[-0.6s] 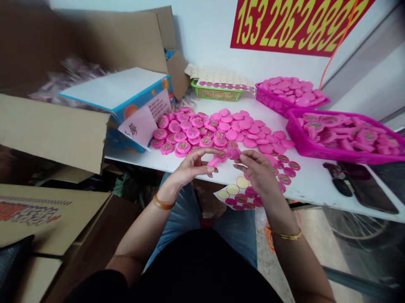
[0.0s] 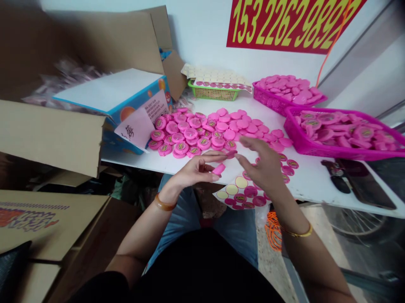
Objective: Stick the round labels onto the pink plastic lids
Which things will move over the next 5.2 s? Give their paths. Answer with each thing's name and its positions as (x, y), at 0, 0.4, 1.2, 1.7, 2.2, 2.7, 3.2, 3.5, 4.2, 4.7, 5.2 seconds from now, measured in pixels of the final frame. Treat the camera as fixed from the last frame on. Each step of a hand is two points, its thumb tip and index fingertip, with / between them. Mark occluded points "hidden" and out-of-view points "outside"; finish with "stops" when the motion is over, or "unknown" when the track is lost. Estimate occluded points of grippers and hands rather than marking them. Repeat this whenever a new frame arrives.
pink round plastic lid: (219, 169) (210, 167) (215, 158) (216, 161) (218, 158) (218, 159) stops
round pink label: (230, 154) (225, 154) (224, 158) (223, 157) (222, 160) stops
left hand: (219, 179)/(228, 158) (206, 169)/(219, 156) (210, 159)/(214, 149) (212, 159)/(217, 157) (214, 159)/(218, 155) (214, 160)/(222, 153) stops
right hand: (240, 155)/(238, 147) (233, 154)/(234, 152) (232, 156)/(232, 159) (229, 157)/(230, 156) (230, 160)/(232, 160) (226, 159)/(228, 159) (227, 159)/(228, 160) stops

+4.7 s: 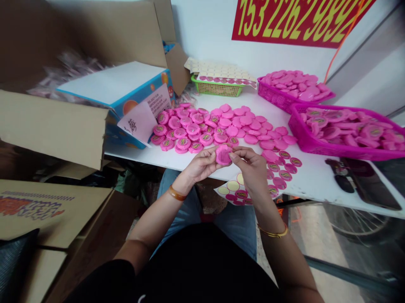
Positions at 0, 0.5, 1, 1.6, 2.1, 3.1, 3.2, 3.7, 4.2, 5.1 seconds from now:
pink round plastic lid: (223, 155) (223, 156) (223, 157) (208, 190) (230, 193) (224, 154) (225, 154) (224, 155) (224, 154) (220, 154)
sheet of round pink labels: (258, 178) (258, 178) (258, 178) (259, 181) (263, 191) (257, 178) (259, 174) (258, 175) (258, 175) (252, 176)
left hand: (218, 155)/(225, 150) (218, 156)/(226, 149) (220, 157)/(226, 151) (217, 179)/(217, 185) (252, 189)/(242, 192) (254, 166)/(254, 165) (253, 166)/(256, 165) (250, 164)/(256, 164) (250, 165)/(257, 163) (237, 163)/(239, 161)
right hand: (231, 155)/(233, 156) (232, 154)/(232, 156) (229, 158)/(233, 159) (257, 183)/(254, 173) (261, 180)/(255, 172) (258, 161)/(257, 155) (259, 160)/(259, 156) (261, 160)/(260, 158) (262, 160)/(258, 159) (267, 155)/(265, 158)

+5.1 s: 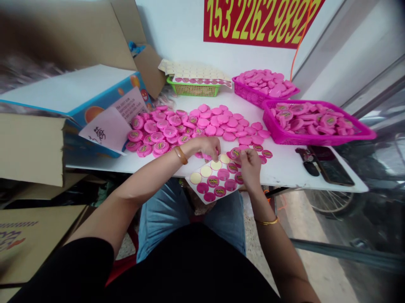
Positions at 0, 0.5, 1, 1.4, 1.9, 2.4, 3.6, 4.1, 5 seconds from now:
pink round plastic lid: (199, 155) (192, 155) (188, 158) (190, 162) (186, 153) (194, 152) (194, 149) (198, 152) (198, 153)
round pink label with gold logo: (235, 153) (220, 146) (205, 143) (202, 148) (211, 143) (197, 151) (203, 149) (199, 152) (200, 153)
left hand: (216, 161)/(218, 159) (201, 140)/(203, 144) (199, 146)/(199, 146) (199, 150)/(198, 148) (188, 151)/(188, 145) (188, 148)/(194, 145) (189, 148)/(193, 146) (193, 150)/(193, 153) (195, 150)/(194, 154)
right hand: (242, 151)/(241, 154) (226, 143)/(227, 146) (223, 139)/(222, 136) (208, 149)/(209, 147) (216, 145)/(218, 145) (203, 153)/(219, 137) (209, 147)/(210, 146) (202, 151)/(204, 150) (204, 152)/(205, 152)

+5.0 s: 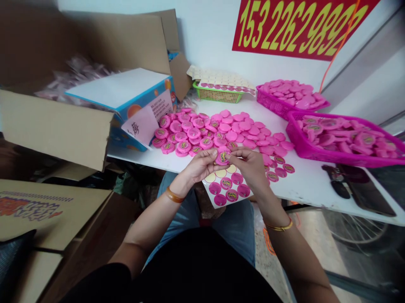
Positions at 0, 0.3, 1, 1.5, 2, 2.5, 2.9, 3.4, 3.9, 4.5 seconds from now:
pink round plastic lid: (223, 157) (223, 157) (227, 157) (212, 122) hidden hidden hidden hidden hidden hidden
left hand: (220, 153)/(219, 157) (222, 154)/(220, 158) (231, 158)/(232, 159) (220, 132)/(221, 126) (254, 175)/(248, 165) (254, 170)/(253, 166) (252, 173)/(252, 173) (254, 172)/(255, 170) (252, 171)/(253, 169) (251, 170)/(250, 167)
right hand: (228, 156)/(228, 156) (229, 156)/(230, 156) (228, 159)/(239, 152) (247, 178)/(249, 169) (263, 173)/(260, 165) (256, 162)/(254, 157) (259, 164)/(256, 161) (261, 161)/(257, 159) (259, 160)/(255, 158) (258, 161)/(259, 162)

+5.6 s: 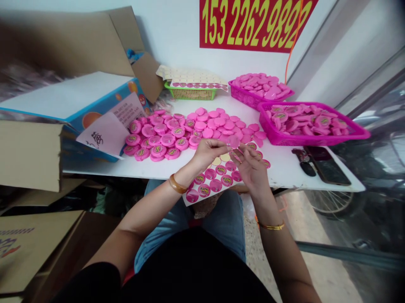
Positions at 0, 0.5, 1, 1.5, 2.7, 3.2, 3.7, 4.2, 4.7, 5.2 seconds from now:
pink round plastic lid: (257, 153) (257, 153) (257, 153) (257, 153) (257, 153) (242, 149) (208, 148) (197, 146) (198, 150) (199, 149)
round pink label: (234, 143) (235, 143) (232, 147) (234, 148) (294, 147) (274, 154) (217, 145) (209, 147) (203, 150) (205, 150)
left hand: (234, 149)/(231, 150) (224, 146)/(228, 150) (229, 152)/(229, 150) (233, 152)/(232, 144) (253, 154)/(253, 150) (238, 141)/(248, 145) (206, 154)/(212, 144) (196, 143)/(199, 144) (197, 144)/(201, 149) (198, 145)/(204, 150)
right hand: (245, 151)/(242, 147) (245, 152)/(243, 148) (236, 151)/(234, 153) (240, 150)/(238, 150) (294, 152)/(296, 153) (279, 159)/(279, 160) (225, 148)/(228, 147) (214, 148)/(215, 148) (207, 152)/(209, 152) (209, 150)/(210, 154)

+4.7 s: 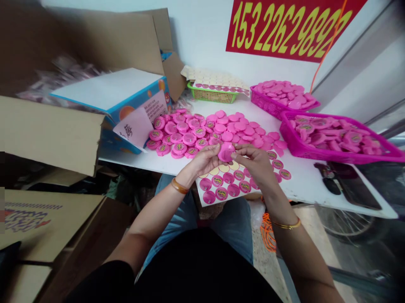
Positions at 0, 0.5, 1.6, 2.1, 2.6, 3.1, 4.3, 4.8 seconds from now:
round pink label: (228, 153) (229, 153) (231, 153) (232, 154) (245, 153) (232, 152) stops
left hand: (222, 146)/(226, 151) (224, 148)/(228, 153) (225, 148)/(229, 151) (226, 148)/(227, 151) (222, 144)/(224, 144) (225, 146)/(229, 148) (225, 149)/(226, 151) (229, 152)/(230, 155)
right hand: (232, 155)/(234, 156) (234, 154)/(235, 157) (236, 154)/(237, 156) (238, 156)/(239, 159) (250, 156)/(251, 156) (237, 153)/(237, 156) (236, 154)/(235, 156) (231, 156)/(239, 160)

